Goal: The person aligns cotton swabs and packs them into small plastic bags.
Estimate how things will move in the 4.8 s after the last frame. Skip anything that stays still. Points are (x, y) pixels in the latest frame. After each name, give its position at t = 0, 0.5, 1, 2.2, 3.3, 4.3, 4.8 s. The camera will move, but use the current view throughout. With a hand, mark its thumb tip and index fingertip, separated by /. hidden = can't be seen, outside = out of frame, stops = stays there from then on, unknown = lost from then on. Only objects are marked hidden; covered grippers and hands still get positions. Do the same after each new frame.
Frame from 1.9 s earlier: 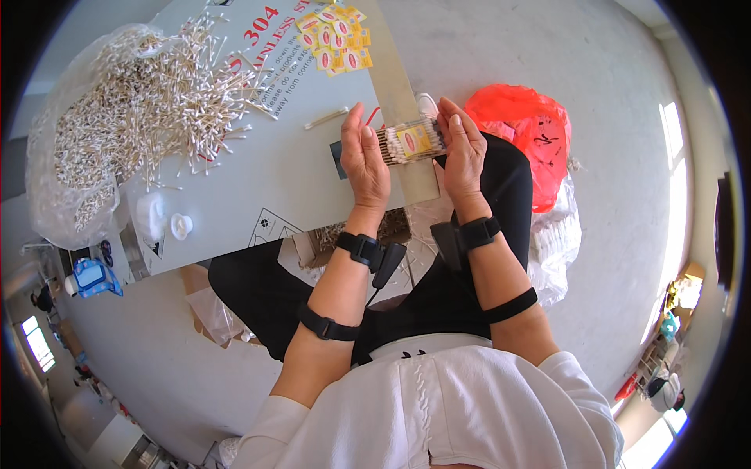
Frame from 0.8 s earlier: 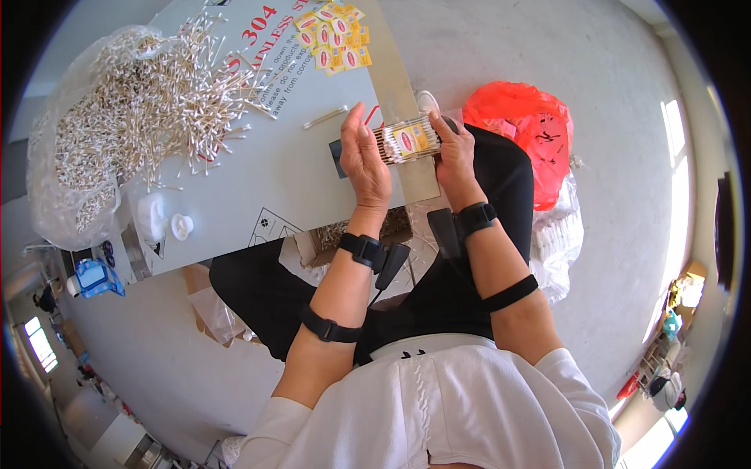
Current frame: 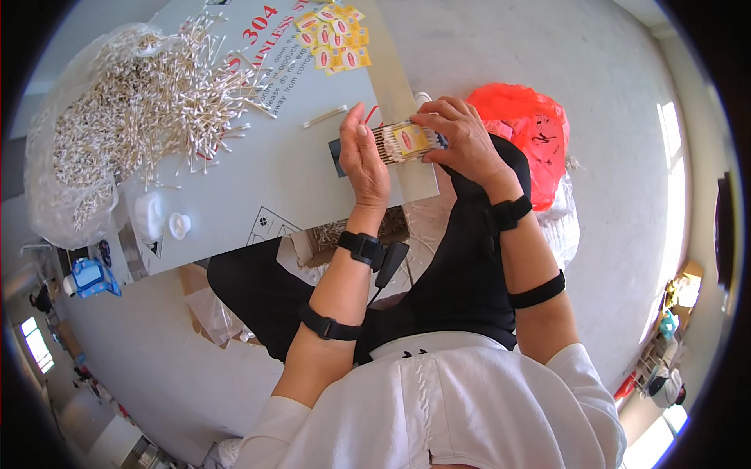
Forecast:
left hand: (359, 125)/(362, 105) (359, 125)/(360, 105) (362, 133)/(358, 112) (374, 174)/(370, 178) (380, 150)/(364, 130) (372, 132)/(359, 112) (378, 129)/(374, 106)
right hand: (431, 158)/(416, 118) (423, 158)/(409, 120) (442, 116)/(428, 101) (437, 114)/(423, 101) (437, 115)/(421, 102) (445, 115)/(442, 116) (427, 115)/(423, 123)

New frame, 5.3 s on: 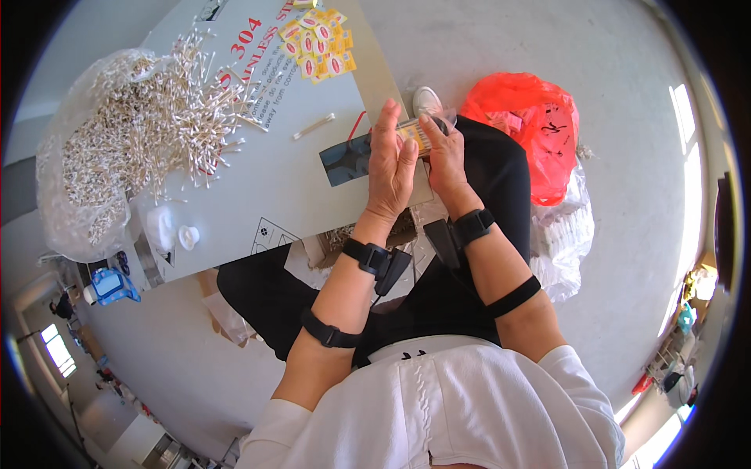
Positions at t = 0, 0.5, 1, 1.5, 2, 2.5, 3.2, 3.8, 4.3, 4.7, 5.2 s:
clear packet of cotton swabs with yellow label: (417, 136) (423, 135) (414, 138) (417, 136) (400, 141) (401, 142) (403, 141) (402, 142) (420, 135) (436, 129) (444, 125)
left hand: (407, 138)/(386, 104) (428, 160)/(401, 116) (404, 139)/(376, 106) (420, 156)/(389, 115) (387, 142)/(360, 113) (379, 141)/(355, 114) (390, 154)/(364, 119) (371, 136)/(350, 109) (326, 156)/(320, 147) (335, 154)/(324, 145) (337, 153)/(326, 144)
right hand: (422, 114)/(419, 126) (440, 111)/(429, 121) (432, 115)/(435, 133) (427, 113)/(422, 122) (414, 117)/(416, 127) (421, 117)/(419, 126) (424, 115)/(416, 128) (425, 115)/(414, 124) (429, 108)/(438, 118) (447, 102)/(443, 112) (453, 100)/(449, 109)

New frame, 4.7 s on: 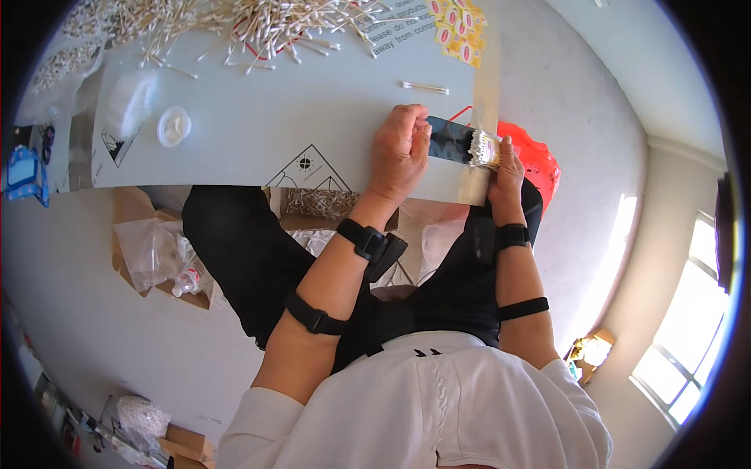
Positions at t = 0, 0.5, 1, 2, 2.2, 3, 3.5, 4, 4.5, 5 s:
clear packet of cotton swabs with yellow label: (487, 150) (492, 151) (493, 152) (500, 157) (501, 157) (492, 153) (489, 151) (500, 154) stops
pair of cotton swabs: (425, 88) (425, 88) (425, 88) (425, 88) (425, 88) (425, 88) (425, 88) (425, 88) (403, 96) (390, 123)
left hand: (428, 125)/(426, 111) (433, 126)/(432, 112) (472, 184)/(466, 150) (489, 200)/(478, 156) (490, 202)/(479, 156) (476, 188)/(478, 138) (463, 185)/(474, 139) (420, 154)/(426, 116) (262, 80)/(255, 57) (354, 86)/(356, 75)
right hand: (508, 137)/(495, 140) (511, 137)/(498, 140) (515, 141)/(500, 143) (525, 149)/(500, 148) (523, 149)/(503, 151) (516, 149)/(505, 147) (489, 152)/(492, 150) (515, 151)/(531, 149) (409, 104)/(412, 100) (395, 128)/(398, 126)

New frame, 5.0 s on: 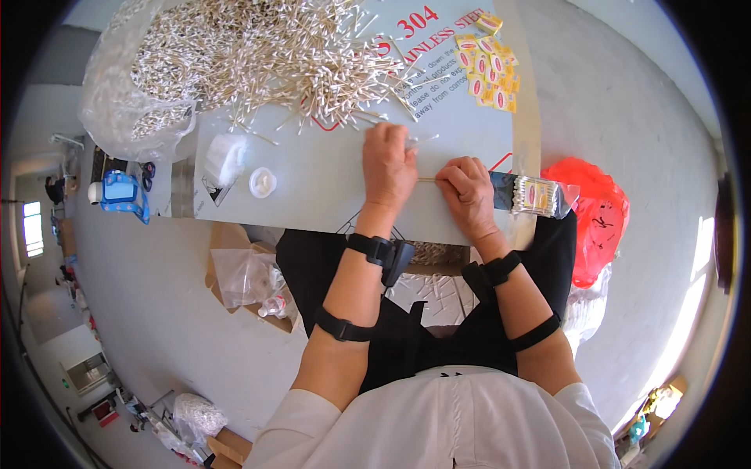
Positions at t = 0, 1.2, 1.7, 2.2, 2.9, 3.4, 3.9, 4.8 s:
small bunch of loose cotton swabs: (415, 140) (421, 163) (418, 162) (417, 158) (435, 164) (432, 169) (439, 170) (447, 165)
left hand: (403, 146)/(402, 137) (428, 131)/(424, 131) (409, 120)/(403, 119) (408, 133)/(401, 133) (418, 156)/(422, 152) (410, 160)/(411, 147) (441, 184)/(425, 140) (439, 175)/(437, 136)
right hand: (442, 181)/(443, 179) (439, 185)/(444, 182) (439, 185)/(443, 182) (438, 186)/(442, 183) (455, 152)/(458, 150) (437, 136)/(437, 135) (450, 158)/(445, 149) (459, 175)/(462, 164)

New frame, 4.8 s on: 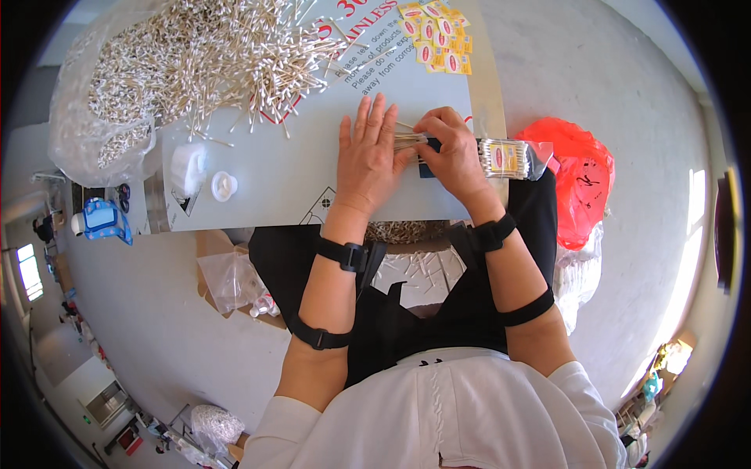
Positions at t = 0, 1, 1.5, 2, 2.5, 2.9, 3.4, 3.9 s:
small bunch of loose cotton swabs: (406, 138) (410, 154) (407, 155) (411, 159) (413, 158) (420, 154) stops
left hand: (400, 150)/(391, 110) (387, 144)/(390, 138) (379, 123)/(385, 118) (389, 152)/(386, 150) (396, 133)/(375, 102) (393, 122)/(381, 100) (403, 151)/(402, 148) (400, 121)/(399, 117)
right hand: (421, 147)/(421, 135) (436, 126)/(438, 125) (437, 139)/(441, 130) (438, 138)/(441, 130) (452, 126)/(444, 108) (457, 116)/(441, 99) (462, 118)/(446, 103) (468, 125)/(453, 108)

